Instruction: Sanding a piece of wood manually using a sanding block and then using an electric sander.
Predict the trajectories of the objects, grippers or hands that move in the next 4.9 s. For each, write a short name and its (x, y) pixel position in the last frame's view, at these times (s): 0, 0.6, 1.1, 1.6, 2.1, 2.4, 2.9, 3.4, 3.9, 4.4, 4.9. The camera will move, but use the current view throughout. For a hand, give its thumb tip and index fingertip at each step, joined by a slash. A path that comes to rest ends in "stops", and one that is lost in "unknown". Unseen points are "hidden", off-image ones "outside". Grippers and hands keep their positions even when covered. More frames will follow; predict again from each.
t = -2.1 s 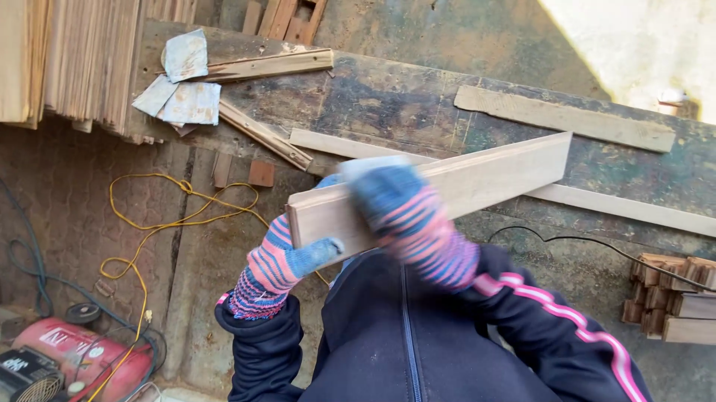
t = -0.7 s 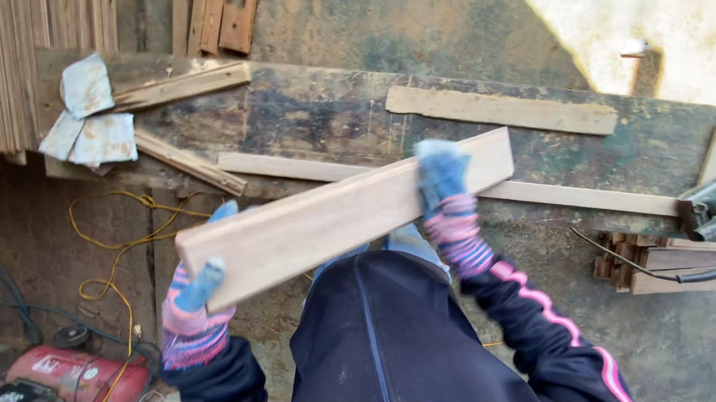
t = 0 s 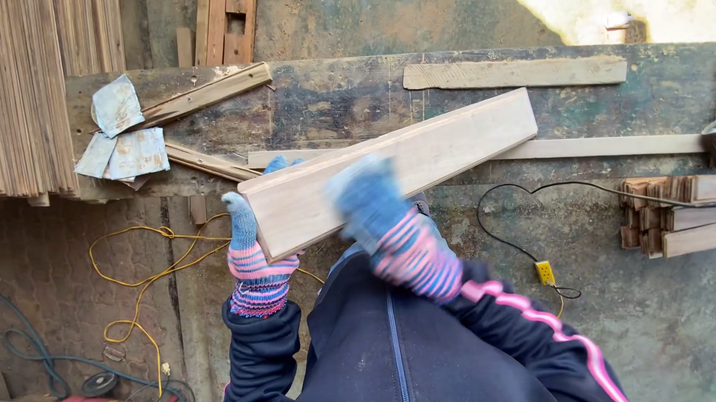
pale wooden board with profiled edges: (397, 170) (411, 171) (395, 185) (409, 171) (370, 182) (389, 187) (418, 165) (419, 170) (427, 169) (435, 171) (454, 165)
white-blue sanding block: (358, 182) (292, 200) (342, 201) (309, 217) (485, 139) (439, 153) (406, 162) (409, 153) (441, 149) (403, 170) (412, 176)
left hand: (222, 200)/(274, 168) (238, 212)/(294, 182) (246, 223)/(282, 180) (249, 194)/(292, 163) (262, 221)/(254, 212) (280, 227)/(273, 226) (310, 215)/(304, 215) (311, 213)/(303, 219) (318, 213)/(308, 215) (330, 238)/(316, 230) (350, 246)/(337, 227)
right hand: (386, 221)/(363, 188) (330, 265)/(306, 227) (392, 221)/(377, 188) (333, 253)/(310, 247) (504, 155)/(498, 135) (428, 183)/(417, 161) (413, 175)/(409, 148) (413, 174)/(410, 145) (444, 178)/(438, 144) (443, 176)/(439, 147) (432, 208)/(409, 182)

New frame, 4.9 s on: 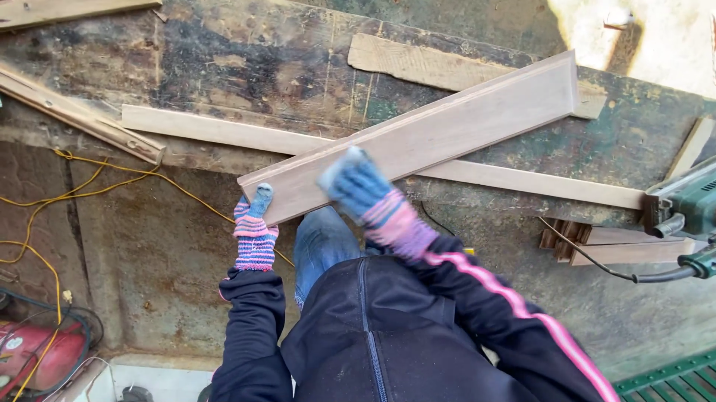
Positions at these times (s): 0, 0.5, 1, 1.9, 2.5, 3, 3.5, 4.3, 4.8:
pale wooden board with profiled edges: (408, 141) (393, 143) (363, 145) (457, 108) (459, 101) (446, 109) stops
white-blue sanding block: (343, 171) (338, 167) (336, 164) (478, 119) (509, 82) (533, 58) (463, 91) (526, 71) (464, 109)
left hand: (274, 211)/(260, 189) (254, 190)/(252, 185) (219, 191)/(217, 184) (411, 164)/(425, 123) (415, 159)/(428, 118) (412, 155)/(424, 115) (411, 158)/(425, 115) (406, 158)/(420, 118) (406, 154)/(420, 115)
right hand: (360, 213)/(337, 180) (363, 205)/(344, 174) (342, 189)/(333, 160) (431, 133)/(471, 104) (485, 104)/(512, 71) (565, 73)/(576, 44) (458, 102)/(459, 72) (489, 103)/(503, 68) (460, 120)/(478, 90)

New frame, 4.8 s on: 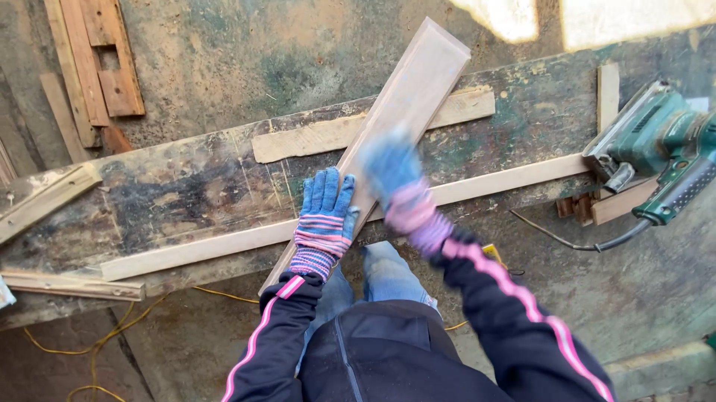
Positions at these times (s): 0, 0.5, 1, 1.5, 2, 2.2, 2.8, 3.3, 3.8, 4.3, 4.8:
pale wooden board with profiled edges: (367, 163) (370, 165) (423, 137) (403, 172) (383, 193) (376, 198) (323, 276) outside outside outside outside
white-blue sanding block: (386, 150) (409, 146) (382, 205) (371, 219) (328, 266) (289, 303) (383, 256) (365, 298) outside outside outside
left hand: (354, 211)/(348, 176) (358, 210)/(355, 175) (374, 153)/(363, 139) (300, 276)/(279, 270) (287, 263)/(288, 266) (280, 268)/(289, 268) (235, 395)/(229, 370) outside outside outside outside
right hand: (390, 159)/(387, 132) (418, 146)/(413, 123) (404, 245)/(378, 220) (394, 249)/(367, 243) (345, 276)/(331, 292) (318, 313)/(297, 321) (396, 283)/(370, 280) (376, 314)/(364, 310) outside outside outside

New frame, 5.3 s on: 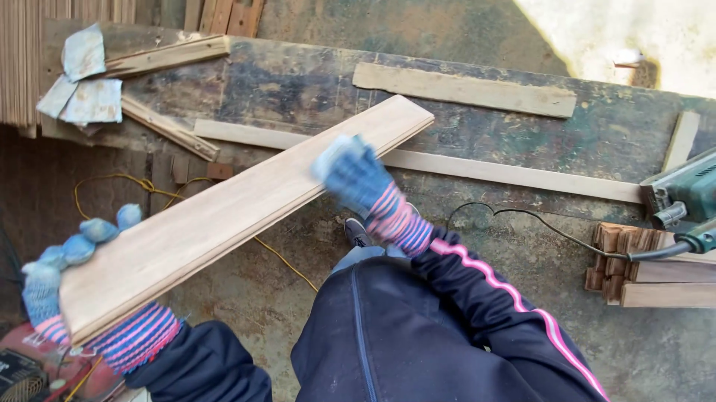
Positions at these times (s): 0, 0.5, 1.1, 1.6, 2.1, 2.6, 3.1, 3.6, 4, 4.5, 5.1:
pale wooden board with profiled edges: (257, 204) (244, 200) (275, 211) (263, 246) (302, 236) (293, 254) (270, 266) (295, 257) (278, 277) (314, 255) (335, 278)
white-blue sanding block: (337, 160) (409, 101) (276, 210) (288, 218) (316, 212) (299, 243) (279, 255) (253, 288) (421, 138) (345, 190) (366, 205)
left hand: (34, 288)/(72, 293) (12, 317)/(46, 319) (62, 310)/(103, 294) (56, 357)/(98, 341) (91, 344)/(131, 336) (81, 380)/(125, 365) (88, 382)/(122, 366) (90, 376)/(130, 367) (91, 400)/(128, 388) outside/(212, 326) (293, 388)/(256, 344)
right hand: (348, 184)/(339, 162) (395, 131)/(387, 109) (314, 260)/(273, 229) (313, 245)/(283, 241) (337, 233)/(321, 229) (335, 307)/(297, 260) (315, 273)/(277, 283) (279, 305)/(251, 301) (430, 168)/(410, 144) (357, 226)/(333, 210) (376, 245)/(352, 227)

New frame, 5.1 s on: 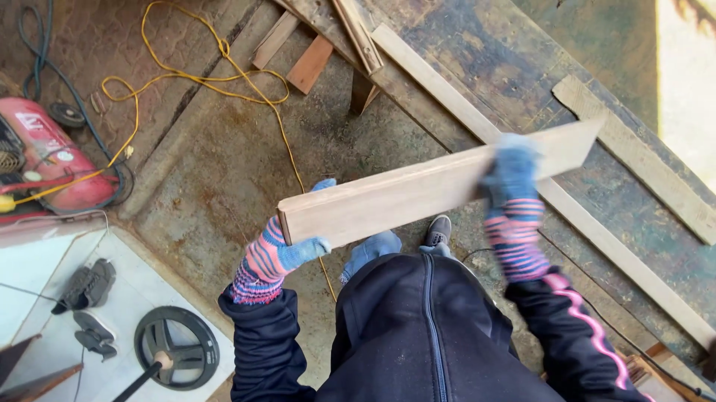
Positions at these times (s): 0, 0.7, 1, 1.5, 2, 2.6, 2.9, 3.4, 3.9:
pale wooden board with profiled edges: (447, 184) (468, 164) (435, 156) (432, 142) (436, 146) (435, 158) (455, 154) (489, 123) (470, 134)
white-blue sanding block: (512, 151) (346, 160) (465, 127) (540, 81) (590, 71) (602, 75) (621, 79) (430, 119) (333, 152)
left hand: (332, 246)/(327, 188) (324, 226)/(333, 183) (315, 221)/(316, 164) (326, 203)/(319, 149) (337, 198)/(325, 147) (345, 212)/(334, 160) (367, 214)/(354, 162) (383, 218)/(369, 172) (350, 204)/(353, 170)
right hand: (479, 193)/(484, 160) (348, 224)/(326, 177) (452, 165)/(437, 142) (534, 120)/(525, 92) (581, 107)/(574, 78) (590, 108)/(583, 82) (611, 113)/(603, 83) (453, 169)/(450, 120) (349, 201)/(330, 175)

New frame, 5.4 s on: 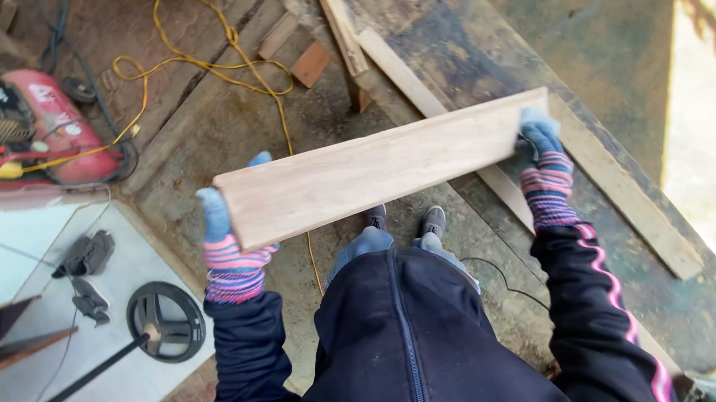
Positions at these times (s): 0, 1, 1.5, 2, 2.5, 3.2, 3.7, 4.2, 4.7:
pale wooden board with profiled edges: (386, 168) (383, 169) (378, 173) (392, 177) (387, 172) (386, 175) (393, 188) (420, 181) (322, 186)
white-blue sanding block: (535, 124) (304, 200) (268, 227) (349, 199) (432, 170) (619, 115) (499, 132) (465, 132) (420, 182)
left hand: (201, 194)/(259, 162) (239, 190)/(269, 160) (247, 215)/(268, 202) (253, 214)/(259, 207) (255, 206)/(260, 186) (262, 216)/(263, 199) (275, 232)/(271, 221) (305, 230)/(311, 218) (201, 239)/(223, 227)
right hand: (519, 156)/(516, 124) (337, 233)/(308, 223) (288, 247)/(262, 252) (360, 225)/(352, 218) (434, 193)/(430, 188) (605, 137)/(597, 126) (537, 147)/(530, 127) (476, 164)/(475, 136) (430, 194)/(424, 180)

